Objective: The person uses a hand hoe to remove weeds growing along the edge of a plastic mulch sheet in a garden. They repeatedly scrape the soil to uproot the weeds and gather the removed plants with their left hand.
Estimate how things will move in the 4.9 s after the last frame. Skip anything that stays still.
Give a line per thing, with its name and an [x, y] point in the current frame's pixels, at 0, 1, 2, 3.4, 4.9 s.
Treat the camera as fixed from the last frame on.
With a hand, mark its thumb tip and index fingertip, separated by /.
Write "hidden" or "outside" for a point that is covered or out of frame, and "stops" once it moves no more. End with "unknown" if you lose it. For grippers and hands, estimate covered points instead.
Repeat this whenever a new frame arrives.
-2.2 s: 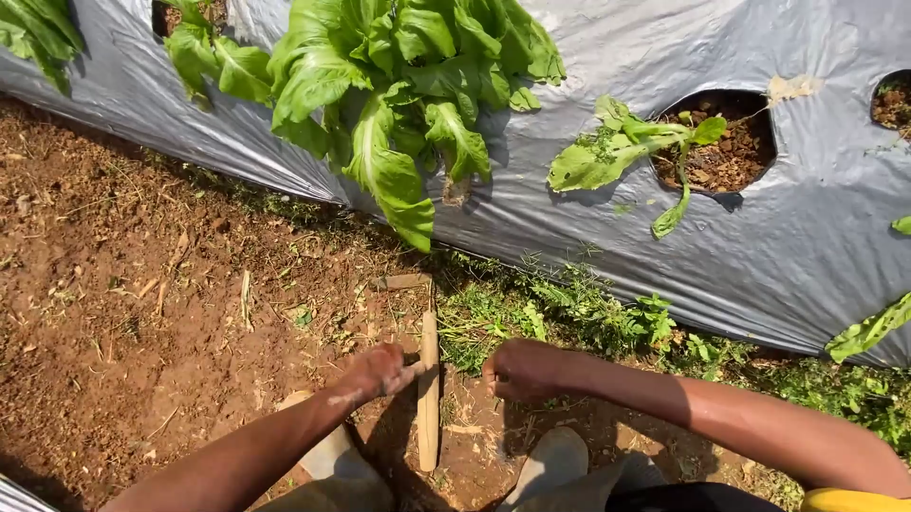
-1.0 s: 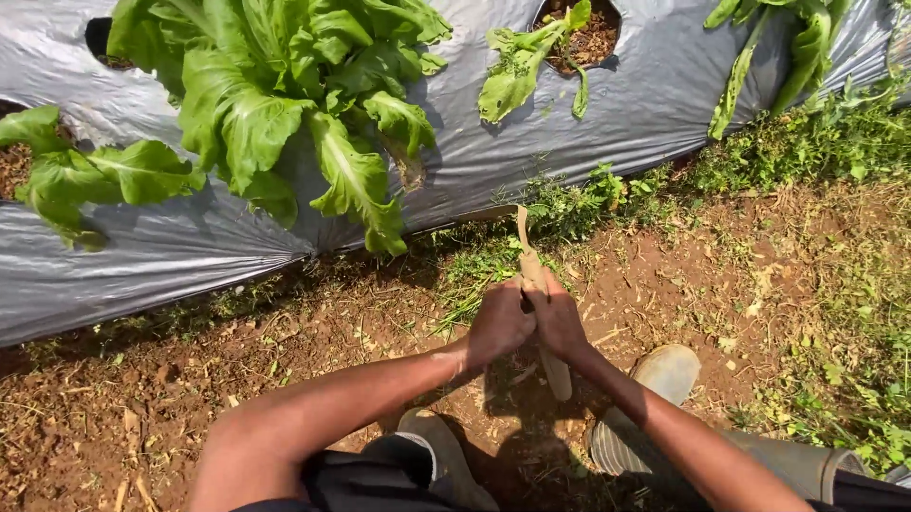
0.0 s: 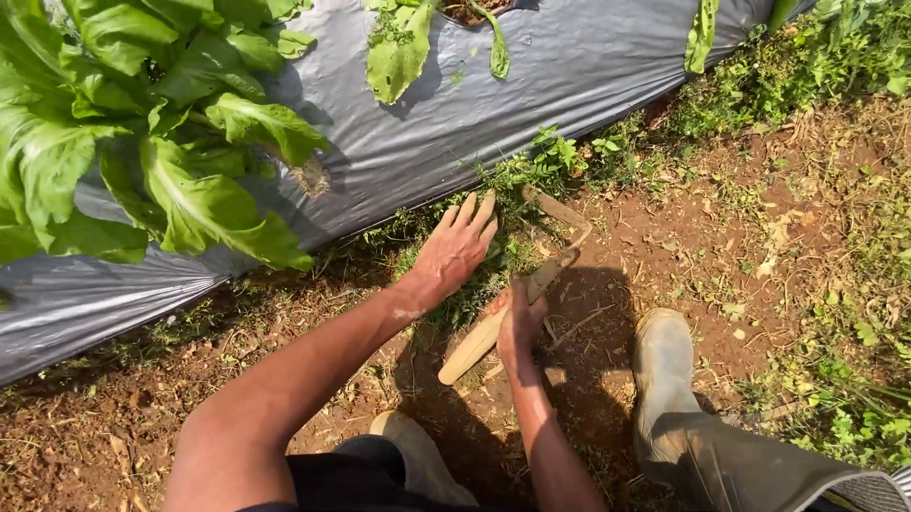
hand hoe with wooden handle: [530, 289] [527, 286] [487, 305] [484, 314] [505, 313]
clump of uprooted weeds: [477, 282] [469, 273] [452, 275] [451, 279] [460, 276]
left hand: [474, 251]/[496, 221] [456, 232]/[462, 211] [421, 255]/[418, 262] [423, 242]/[416, 263] [430, 239]/[425, 243]
right hand: [516, 279]/[515, 281] [507, 281]/[501, 288] [463, 302]/[465, 304] [459, 316]/[457, 326] [486, 310]/[488, 314]

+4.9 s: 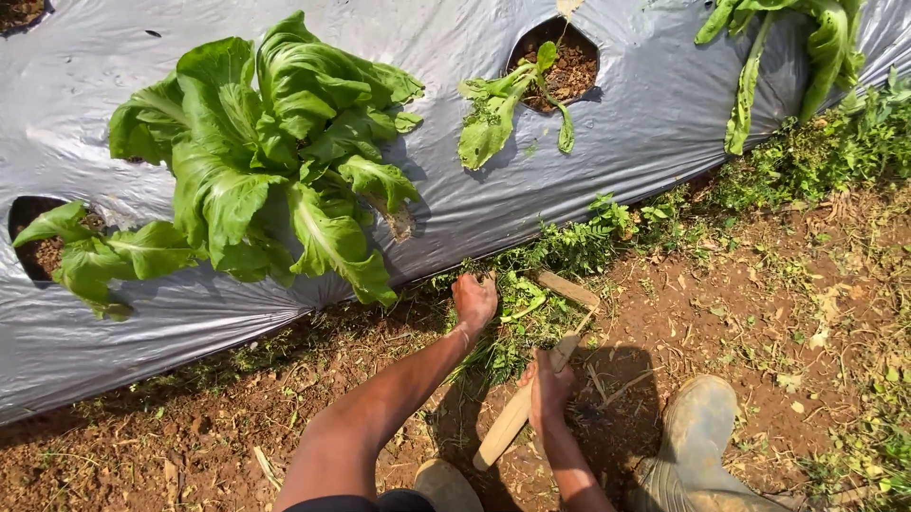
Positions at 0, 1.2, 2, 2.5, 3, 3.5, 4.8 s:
hand hoe with wooden handle: [557, 357] [541, 353] [577, 335] [571, 329] [580, 329] [556, 328] [570, 321]
clump of uprooted weeds: [512, 320] [512, 317] [524, 306] [526, 301] [519, 308] [513, 312] [512, 310]
left hand: [487, 283]/[482, 287] [500, 275]/[505, 283] [519, 248]/[511, 261] [520, 267]/[528, 284] [514, 276]/[508, 281] [509, 271]/[489, 278] [505, 273]/[496, 275]
right hand: [538, 353]/[539, 357] [529, 349]/[527, 362] [561, 328]/[557, 339] [551, 328]/[548, 335] [556, 327]/[551, 332] [537, 332]/[534, 343] [546, 322]/[543, 330]

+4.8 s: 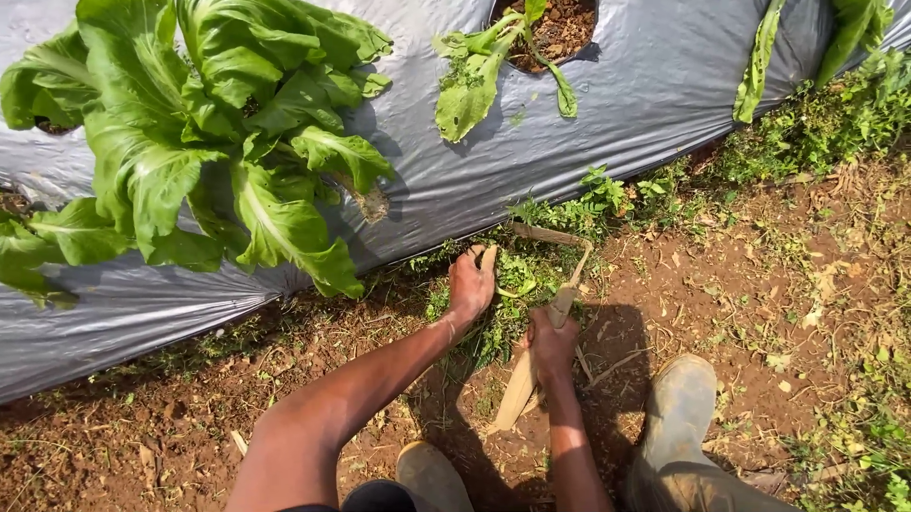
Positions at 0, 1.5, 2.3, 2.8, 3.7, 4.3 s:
hand hoe with wooden handle: [559, 310] [606, 312] [597, 318] [562, 311] [568, 310] [577, 312]
clump of uprooted weeds: [498, 296] [514, 305] [522, 310] [507, 313] stops
left hand: [492, 257]/[482, 257] [493, 282]/[512, 266] [496, 238]/[519, 220] [531, 259]/[529, 273] [551, 265]/[544, 241] [526, 250]/[531, 242]
right hand: [533, 311]/[530, 320] [579, 308]/[575, 319] [574, 309]/[575, 314] [539, 309]/[552, 314] [552, 311]/[554, 315] [553, 308]/[553, 312]

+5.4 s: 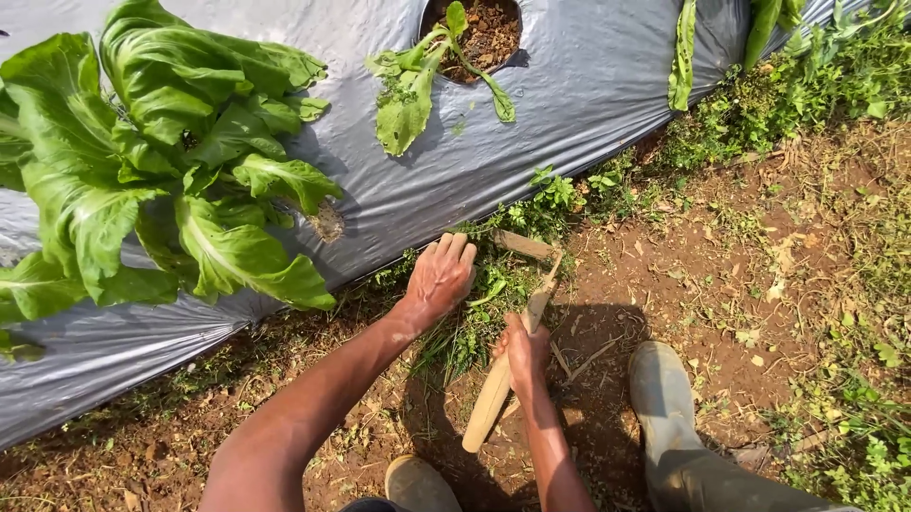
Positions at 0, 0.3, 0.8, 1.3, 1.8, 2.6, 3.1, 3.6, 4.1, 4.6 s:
hand hoe with wooden handle: [534, 311] [565, 311] [547, 310] [568, 312] [532, 304] [553, 302] [566, 301] [558, 309] [559, 303] [582, 303]
left hand: [469, 264]/[470, 258] [481, 252]/[483, 229] [488, 246]/[491, 264] [489, 246]/[495, 264] [487, 263]/[491, 272] [480, 259]/[479, 249] [483, 268]/[476, 259] [493, 249]/[467, 253] [492, 242]/[500, 255] [495, 249]/[497, 256]
right hand: [513, 317]/[512, 321] [538, 307]/[539, 312] [525, 311]/[520, 316] [539, 306]/[535, 311] [520, 313]/[514, 316] [525, 305]/[528, 309] [541, 301]/[538, 307] [539, 312]/[534, 316] [540, 305]/[534, 311] [552, 295]/[546, 299]

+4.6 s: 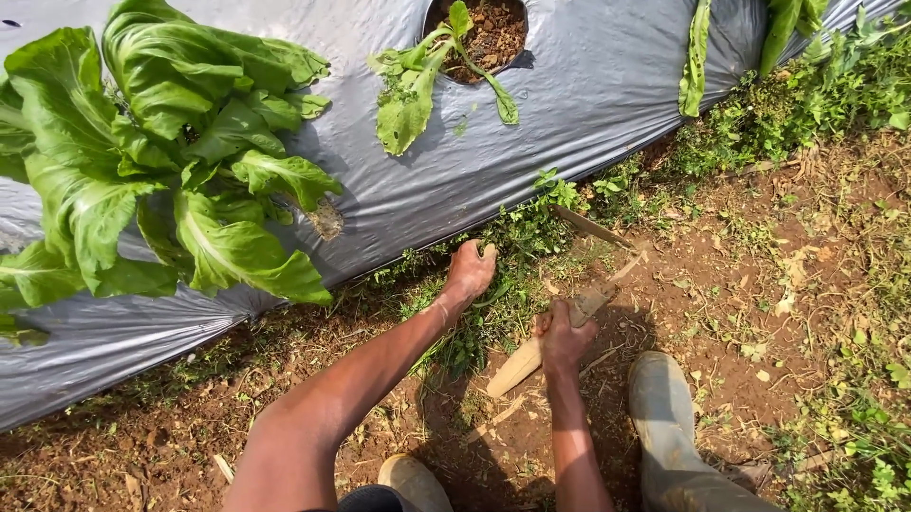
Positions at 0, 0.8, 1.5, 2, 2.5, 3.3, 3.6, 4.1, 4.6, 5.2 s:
clump of uprooted weeds: [463, 320] [449, 313] [464, 313] [464, 316] [446, 310] [447, 312] [444, 309] [449, 318] stops
left hand: [494, 252]/[496, 259] [506, 287]/[498, 280] [501, 257]/[501, 260] [503, 262]/[499, 261] [512, 255]/[493, 254] [502, 240]/[493, 238] [492, 249]/[492, 247] [504, 226]/[480, 241] [497, 228]/[491, 231] [494, 230]/[504, 235]
right hand: [550, 301]/[543, 305] [559, 301]/[554, 311] [563, 310]/[560, 316] [552, 306]/[551, 314] [566, 303]/[564, 309] [540, 308]/[549, 309] [546, 311]/[555, 313] [550, 307]/[556, 308] [549, 313]/[551, 313] [549, 304]/[544, 320]

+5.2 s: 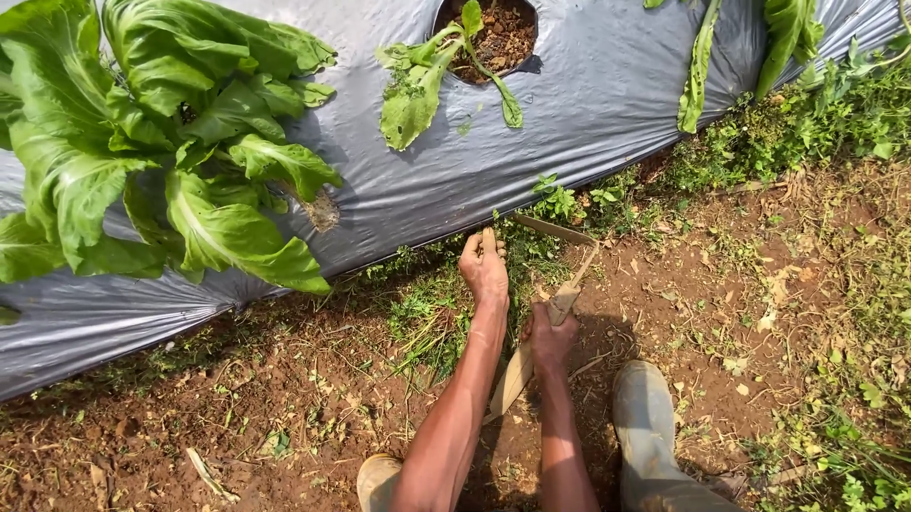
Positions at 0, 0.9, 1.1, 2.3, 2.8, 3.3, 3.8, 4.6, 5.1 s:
hand hoe with wooden handle: [559, 306] [563, 305] [579, 305] [592, 310] [604, 307] [605, 311] [571, 324] [596, 328] [566, 329]
clump of uprooted weeds: [434, 320] [434, 320] [434, 320] [434, 320] [434, 320] [434, 320] [426, 319] [494, 282] [421, 333]
left hand: [486, 231]/[496, 236] [490, 261]/[496, 265] [492, 257]/[489, 259] [537, 286]/[525, 282] [535, 242]/[511, 247] [517, 275]/[514, 265] [482, 290]/[457, 264] [512, 285]/[481, 276] [425, 329]/[405, 304]
right hand: [537, 307]/[531, 323] [539, 310]/[537, 322] [554, 306]/[554, 318] [567, 305]/[565, 312] [576, 303]/[576, 308] [586, 309]/[584, 313] [552, 323]/[551, 327] [574, 321]/[575, 328] [548, 318]/[547, 332]

